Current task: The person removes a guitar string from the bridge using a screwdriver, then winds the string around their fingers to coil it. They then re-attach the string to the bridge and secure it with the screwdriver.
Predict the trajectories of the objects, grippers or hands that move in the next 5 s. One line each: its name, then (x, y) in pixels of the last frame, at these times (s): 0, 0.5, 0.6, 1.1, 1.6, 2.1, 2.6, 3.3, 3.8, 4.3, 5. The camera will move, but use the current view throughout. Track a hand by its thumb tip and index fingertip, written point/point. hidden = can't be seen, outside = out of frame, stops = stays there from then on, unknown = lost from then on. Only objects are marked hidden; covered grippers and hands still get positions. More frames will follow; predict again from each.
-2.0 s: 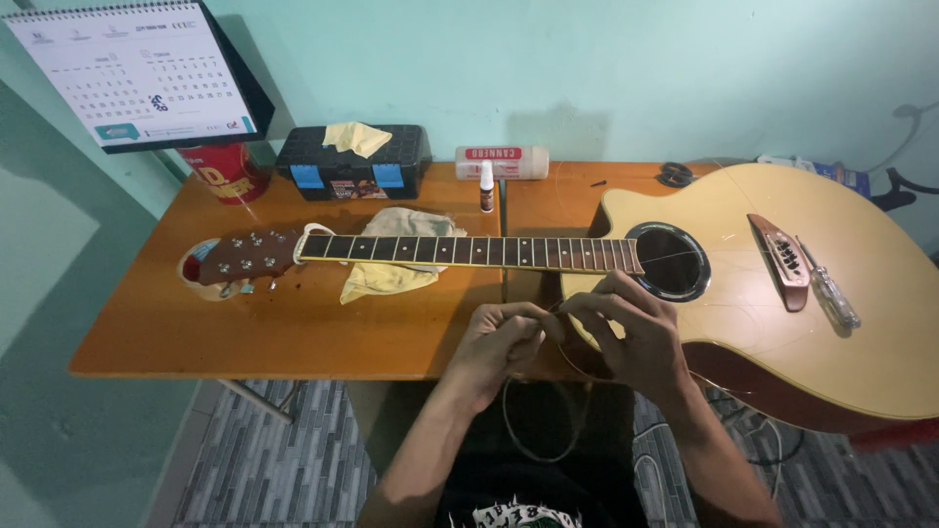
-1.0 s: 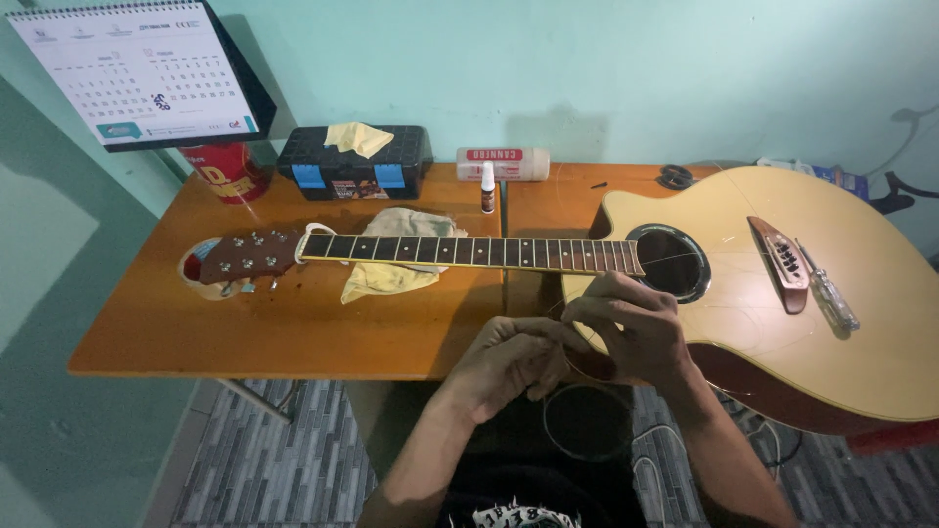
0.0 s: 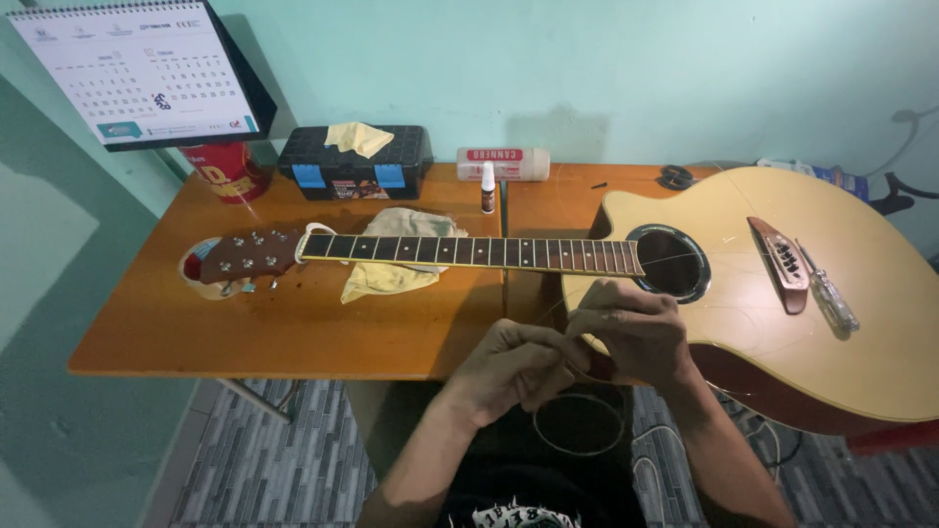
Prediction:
coiled metal guitar string: (577, 414) (592, 411) (587, 423) (569, 447) (584, 429) (583, 435) (587, 415) (585, 418) (570, 424) (582, 395) (548, 417)
left hand: (557, 352)/(585, 356) (559, 349)/(577, 358) (560, 352)/(573, 367) (560, 356)/(580, 364) (559, 350)/(586, 357) (563, 347)/(590, 354) (556, 350)/(585, 357) (559, 347)/(573, 364) (563, 341)/(581, 352) (562, 337)/(583, 346) (568, 356)/(578, 375)
right hand: (577, 323)/(569, 338) (567, 326)/(571, 338) (576, 324)/(568, 340) (567, 332)/(569, 330) (575, 332)/(579, 334) (574, 345)/(569, 337) (578, 327)/(570, 325) (575, 330)/(570, 332) (590, 317)/(581, 315) (584, 318)/(580, 322) (570, 341)/(568, 345)

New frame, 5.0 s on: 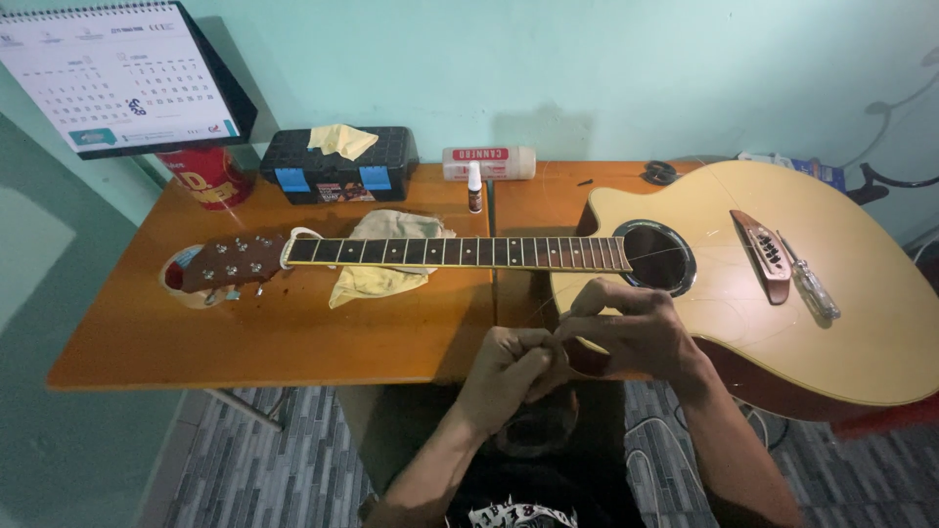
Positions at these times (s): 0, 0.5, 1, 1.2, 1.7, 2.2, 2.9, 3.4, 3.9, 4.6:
coiled metal guitar string: (540, 417) (574, 456) (585, 407) (541, 435) (537, 407) (545, 417) (539, 421) (550, 413) (567, 412) (530, 446)
left hand: (558, 355)/(568, 373) (545, 353)/(564, 366) (548, 348)/(570, 360) (548, 350)/(561, 372) (549, 344)/(564, 360) (544, 340)/(553, 357) (552, 356)/(573, 366) (550, 351)/(567, 367) (556, 357)/(574, 378) (551, 340)/(537, 375)
right hand: (560, 340)/(558, 344) (570, 319)/(559, 326) (554, 346)/(555, 328) (558, 340)/(553, 336) (564, 334)/(565, 321) (570, 333)/(566, 336) (570, 345)/(561, 346) (573, 333)/(563, 335) (558, 351)/(566, 340) (564, 357)/(554, 337)

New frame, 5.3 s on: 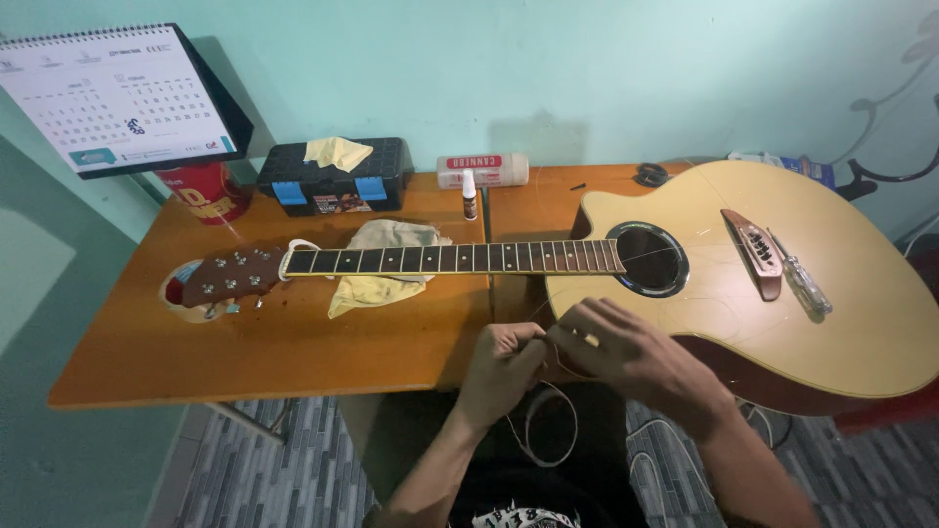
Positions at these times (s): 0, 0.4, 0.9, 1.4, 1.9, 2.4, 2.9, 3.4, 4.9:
coiled metal guitar string: (549, 418) (546, 402) (543, 399) (562, 362) (517, 342) (519, 327) (533, 334) (533, 329) (543, 336)
left hand: (546, 350)/(554, 368) (538, 343)/(556, 364) (548, 349)/(564, 364) (543, 330)/(557, 325) (509, 351)/(521, 320) (482, 319)/(509, 317) (506, 316)/(534, 319) (491, 299)/(522, 318) (493, 316)/(517, 330)
right hand: (568, 359)/(572, 357) (563, 334)/(559, 324) (555, 337)/(556, 334) (563, 353)/(567, 355) (608, 274)/(603, 258) (611, 265)/(629, 220) (538, 326)/(518, 261) (543, 316)/(596, 230) (544, 330)/(534, 352)

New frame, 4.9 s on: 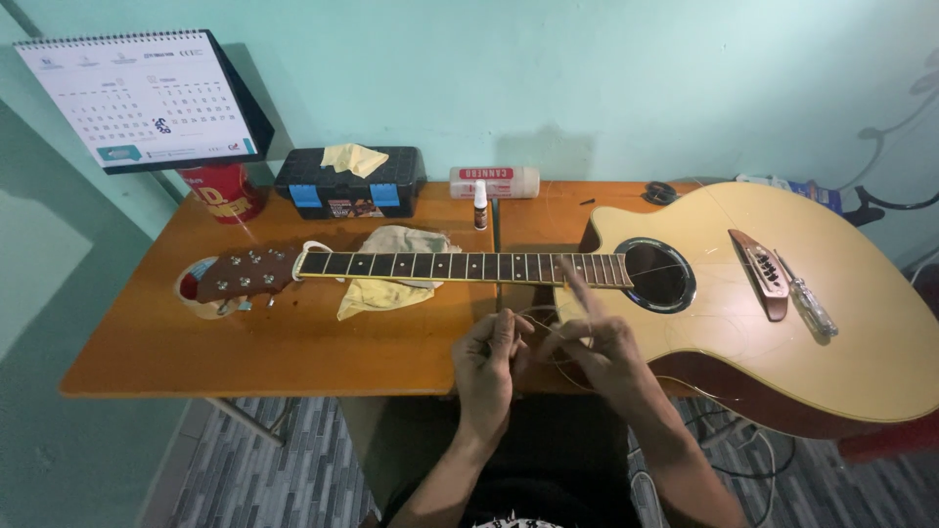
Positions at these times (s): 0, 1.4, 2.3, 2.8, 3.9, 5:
coiled metal guitar string: (555, 342) (550, 340) (538, 357) (547, 349) (559, 351) (570, 351)
left hand: (507, 320)/(530, 335) (530, 325)/(541, 331) (528, 328)/(525, 352) (519, 328)/(534, 352) (524, 336)/(533, 348) (542, 337)/(557, 340)
right hand: (555, 336)/(545, 358) (563, 347)/(601, 273) (658, 268)/(671, 237) (567, 317)/(592, 283) (556, 335)/(543, 325) (583, 328)/(565, 329)

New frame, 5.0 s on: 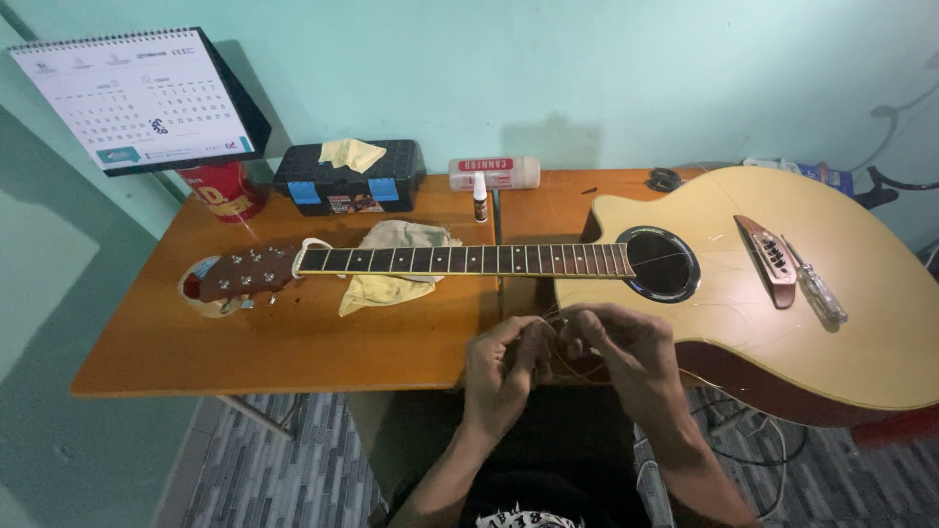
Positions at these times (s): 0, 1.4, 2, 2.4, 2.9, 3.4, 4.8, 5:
left hand: (539, 333)/(555, 335) (524, 323)/(541, 333) (536, 330)/(552, 343) (524, 323)/(542, 324) (528, 323)/(536, 315) (519, 322)/(530, 312) (520, 322)/(525, 310) (543, 340)/(535, 316)
right hand: (582, 323)/(564, 324) (569, 350)/(607, 264) (572, 328)/(553, 300) (571, 322)/(564, 287) (597, 340)/(581, 309) (578, 349)/(573, 297) (590, 345)/(564, 343) (577, 343)/(549, 336)

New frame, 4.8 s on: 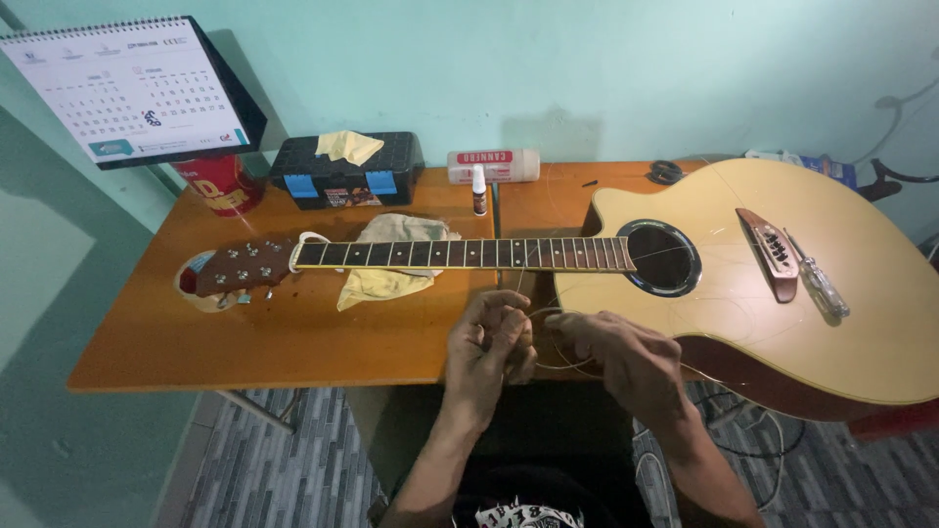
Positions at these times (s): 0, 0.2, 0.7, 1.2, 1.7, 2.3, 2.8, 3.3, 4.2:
left hand: (520, 317)/(525, 305) (543, 335)/(536, 311) (550, 323)/(541, 319) (540, 332)/(535, 335) (533, 324)/(544, 310) (514, 307)/(525, 318) (534, 319)/(540, 319) (526, 320)/(544, 305) (538, 326)/(553, 327)
right hand: (591, 340)/(565, 338) (578, 338)/(550, 331) (596, 321)/(610, 278) (579, 340)/(580, 368) (595, 326)/(574, 319) (579, 337)/(553, 332) (588, 330)/(573, 319) (585, 329)/(584, 290) (586, 327)/(573, 298)

